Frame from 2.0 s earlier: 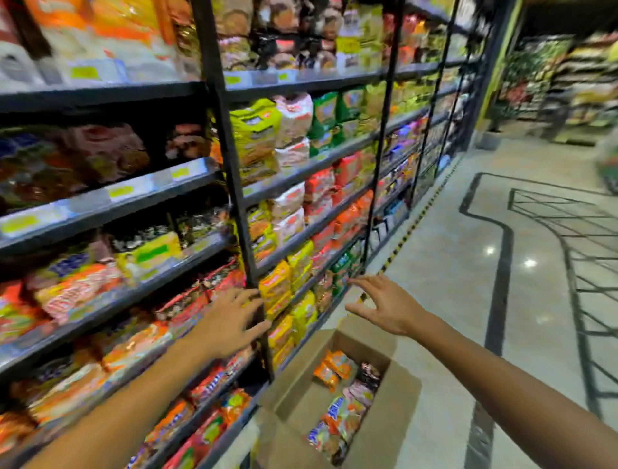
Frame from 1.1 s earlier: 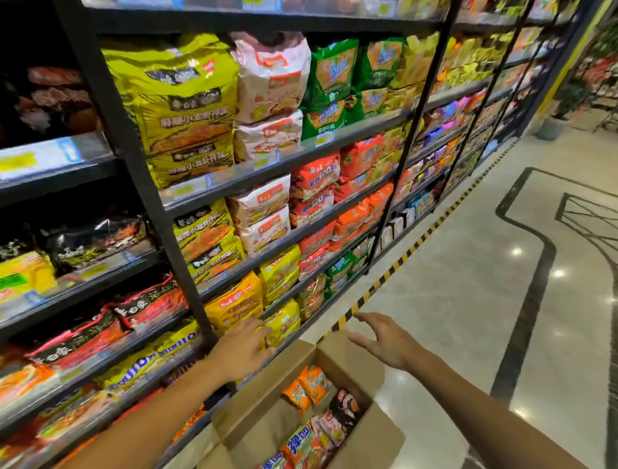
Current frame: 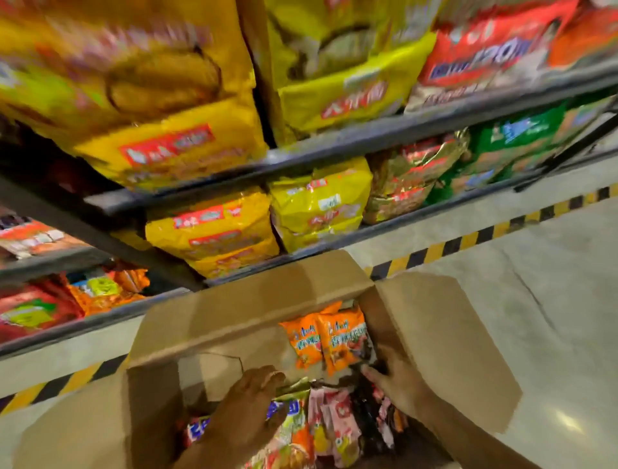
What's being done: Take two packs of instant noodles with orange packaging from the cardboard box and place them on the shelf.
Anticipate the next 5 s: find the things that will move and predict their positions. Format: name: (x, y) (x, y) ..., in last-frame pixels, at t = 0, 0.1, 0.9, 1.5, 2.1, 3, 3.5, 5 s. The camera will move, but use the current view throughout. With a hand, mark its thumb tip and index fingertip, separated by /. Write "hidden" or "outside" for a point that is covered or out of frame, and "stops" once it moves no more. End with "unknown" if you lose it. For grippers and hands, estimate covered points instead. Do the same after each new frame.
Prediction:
orange instant noodle pack: (303, 339) (303, 339) (303, 339) (312, 332) (148, 370) hidden hidden hidden
orange instant noodle pack: (345, 338) (345, 338) (336, 342) (339, 356) (312, 351) hidden hidden hidden
left hand: (286, 408)/(283, 397) (289, 396)/(285, 380) (287, 372)/(278, 348) (304, 346)/(300, 335) (140, 373)/(147, 342) unknown
right hand: (357, 370)/(361, 354) (346, 358)/(362, 347) (335, 350)/(352, 340) (362, 360)/(369, 364) (370, 368)/(387, 375) unknown

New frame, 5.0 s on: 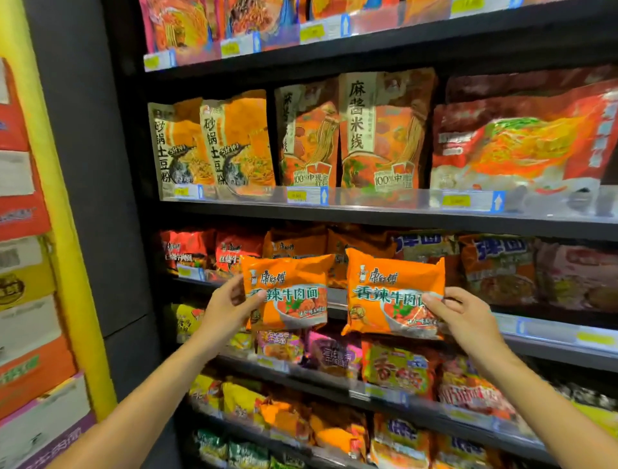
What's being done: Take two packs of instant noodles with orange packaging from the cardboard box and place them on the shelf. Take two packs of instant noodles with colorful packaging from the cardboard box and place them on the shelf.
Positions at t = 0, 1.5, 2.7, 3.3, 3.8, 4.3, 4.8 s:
orange instant noodle pack: (287, 292) (292, 257) hidden hidden hidden hidden hidden
orange instant noodle pack: (395, 296) (318, 254) hidden hidden hidden hidden hidden
left hand: (267, 291)/(263, 273) (286, 287)/(297, 273) outside unknown
right hand: (424, 297)/(424, 299) (367, 270)/(392, 279) outside unknown

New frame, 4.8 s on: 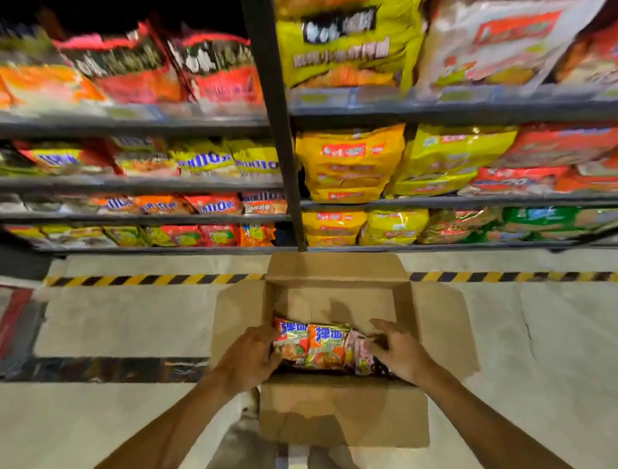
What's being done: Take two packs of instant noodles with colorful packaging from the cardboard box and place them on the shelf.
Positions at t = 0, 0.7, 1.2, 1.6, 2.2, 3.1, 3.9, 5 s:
red and green noodle pack with blue lettering: (292, 341) (293, 340) (292, 341) (292, 346) (295, 329) (78, 201) hidden hidden
orange and green noodle pack with blue lettering: (327, 347) (327, 347) (326, 346) (327, 348) (326, 334) (262, 228) hidden hidden
left hand: (282, 352)/(277, 335) (290, 346)/(285, 331) (290, 345)/(279, 324) (288, 349)/(278, 330) (295, 327)/(289, 316) (11, 217)/outside unknown
right hand: (365, 343)/(370, 323) (336, 349)/(341, 340) (323, 343)/(345, 337) (327, 343)/(344, 340) (333, 331)/(339, 333) (290, 251)/(303, 240) unknown

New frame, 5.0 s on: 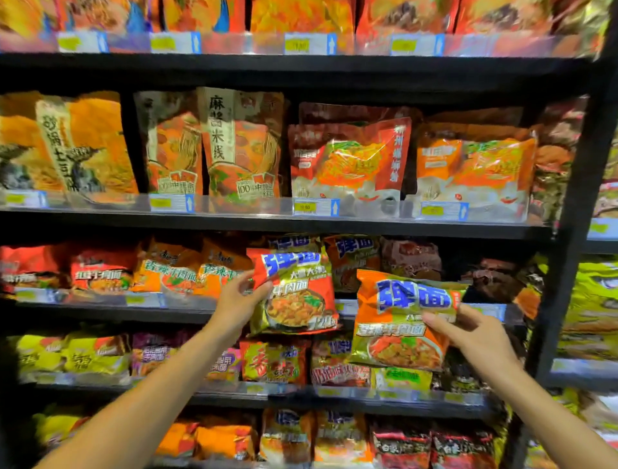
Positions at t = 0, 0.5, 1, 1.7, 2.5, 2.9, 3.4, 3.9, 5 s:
red and green noodle pack with blue lettering: (295, 288) (298, 259) (304, 264) (299, 262) (301, 272) (301, 272) hidden hidden hidden
orange and green noodle pack with blue lettering: (406, 322) (388, 300) (387, 281) (360, 271) (363, 264) (363, 264) (363, 264) (363, 264) hidden
left hand: (272, 284)/(268, 273) (271, 257)/(268, 258) (282, 271)/(279, 270) (296, 292)/(304, 277) (353, 362)/(366, 338) outside outside outside outside
right hand: (425, 319)/(427, 310) (401, 290)/(402, 282) (395, 269)/(397, 271) (363, 262)/(380, 262) (433, 384)/(443, 351) outside unknown

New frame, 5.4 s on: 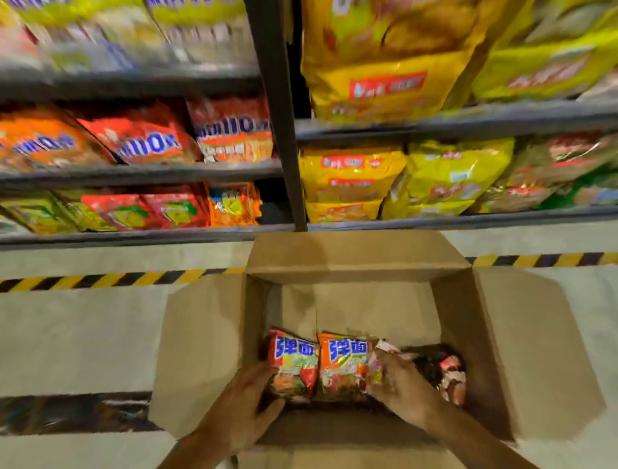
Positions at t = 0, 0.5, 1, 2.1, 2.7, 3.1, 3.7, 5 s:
red and green noodle pack with blue lettering: (293, 364) (296, 363) (295, 365) (301, 366) (219, 311) hidden hidden hidden
orange and green noodle pack with blue lettering: (344, 366) (343, 366) (345, 372) (342, 369) (374, 319) hidden hidden hidden
left hand: (284, 393)/(279, 357) (293, 370)/(282, 343) (293, 371)/(266, 336) (292, 374)/(291, 350) (191, 337)/(193, 298) unknown
right hand: (359, 383)/(370, 351) (354, 357)/(362, 329) (351, 362)/(363, 339) (364, 371)/(356, 350) (400, 331)/(406, 319) unknown

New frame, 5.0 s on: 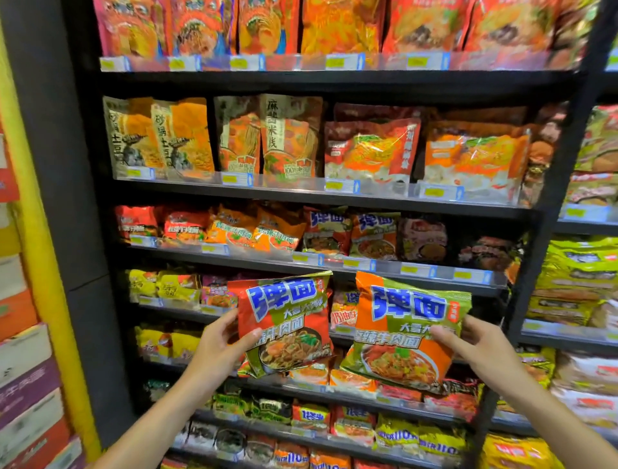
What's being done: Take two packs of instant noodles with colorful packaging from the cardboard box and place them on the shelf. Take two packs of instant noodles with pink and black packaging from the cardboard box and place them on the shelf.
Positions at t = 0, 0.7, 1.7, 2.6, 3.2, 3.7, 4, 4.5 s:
red and green noodle pack with blue lettering: (285, 323) (323, 239) (327, 238) (327, 234) (324, 237) (324, 237) hidden hidden
orange and green noodle pack with blue lettering: (406, 334) (402, 265) (385, 251) (376, 240) (376, 240) (376, 240) (376, 240) hidden
left hand: (263, 331)/(261, 311) (310, 238)/(310, 231) (311, 233)/(306, 213) (326, 250)/(332, 235) (363, 305)/(371, 295) (413, 398)/(422, 380) outside outside
right hand: (435, 331)/(433, 323) (422, 261)/(421, 256) (400, 242)/(400, 245) (402, 239)/(413, 245) (432, 324)/(440, 304) (497, 454)/(516, 432) outside outside

